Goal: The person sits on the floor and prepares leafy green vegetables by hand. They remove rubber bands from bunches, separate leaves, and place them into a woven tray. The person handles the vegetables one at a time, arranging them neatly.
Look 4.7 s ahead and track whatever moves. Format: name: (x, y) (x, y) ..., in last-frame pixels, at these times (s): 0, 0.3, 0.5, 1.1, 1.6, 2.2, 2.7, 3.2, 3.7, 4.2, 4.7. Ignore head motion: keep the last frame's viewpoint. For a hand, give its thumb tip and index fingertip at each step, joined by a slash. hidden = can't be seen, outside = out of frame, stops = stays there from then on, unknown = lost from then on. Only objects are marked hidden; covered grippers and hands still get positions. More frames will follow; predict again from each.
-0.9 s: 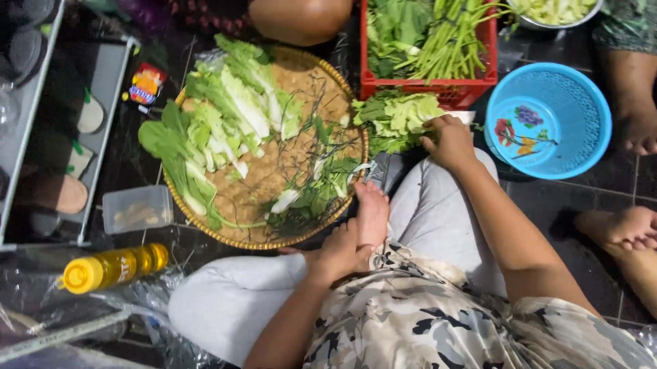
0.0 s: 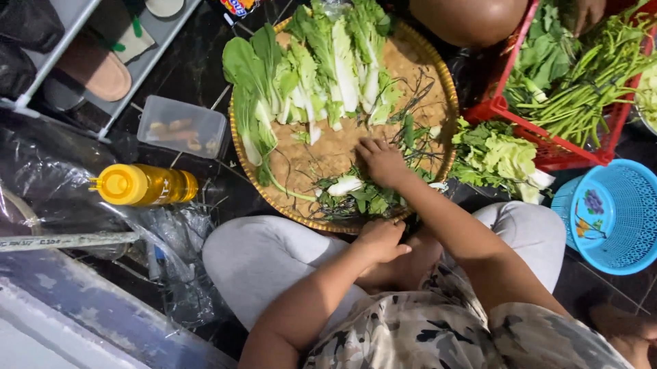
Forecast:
thin black tie: hidden hidden hidden hidden hidden hidden hidden (384, 187) (399, 180) (418, 217) (531, 291)
left hand: (410, 249)/(402, 227) (415, 255)/(408, 233) (413, 253)/(404, 231) (412, 252)/(404, 229) (399, 238)/(392, 211) (408, 248)/(401, 227) (405, 251)/(398, 228) (400, 235)/(385, 220) (392, 189)/(391, 194) (413, 209)/(413, 216) (513, 283)/(506, 282)
right hand: (365, 169)/(357, 148) (377, 168)/(375, 160) (407, 117)/(405, 82) (399, 190)/(394, 182) (393, 99)/(397, 84) (411, 141)/(407, 135) (394, 167)/(395, 164) (383, 189)/(385, 186) (407, 173)/(406, 179) (424, 218)/(418, 215) (553, 301)/(548, 311)

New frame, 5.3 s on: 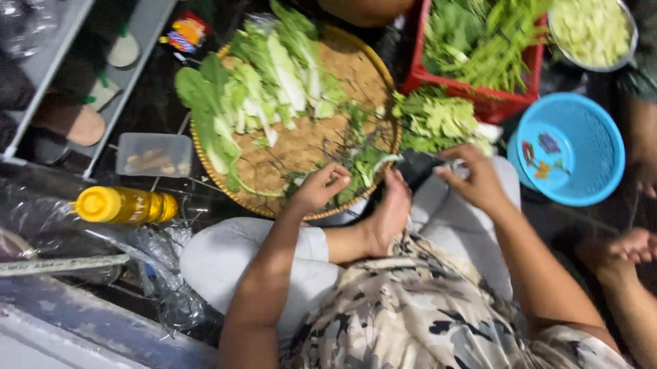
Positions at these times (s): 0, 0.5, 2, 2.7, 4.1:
pale green cabbage leaf: (253, 100) (253, 100) (254, 122) (256, 119) (212, 147)
long white-stemmed cabbage leaf: (284, 70) (284, 70) (275, 63) (255, 88) (183, 139)
left hand: (347, 179)/(345, 174) (246, 140)/(251, 143) (261, 138)/(258, 139) (233, 134)/(255, 121) (210, 134)/(188, 129)
right hand: (437, 171)/(440, 155) (267, 122)/(276, 120) (280, 79)/(288, 78) (268, 123)/(268, 114) (284, 172)/(282, 167)

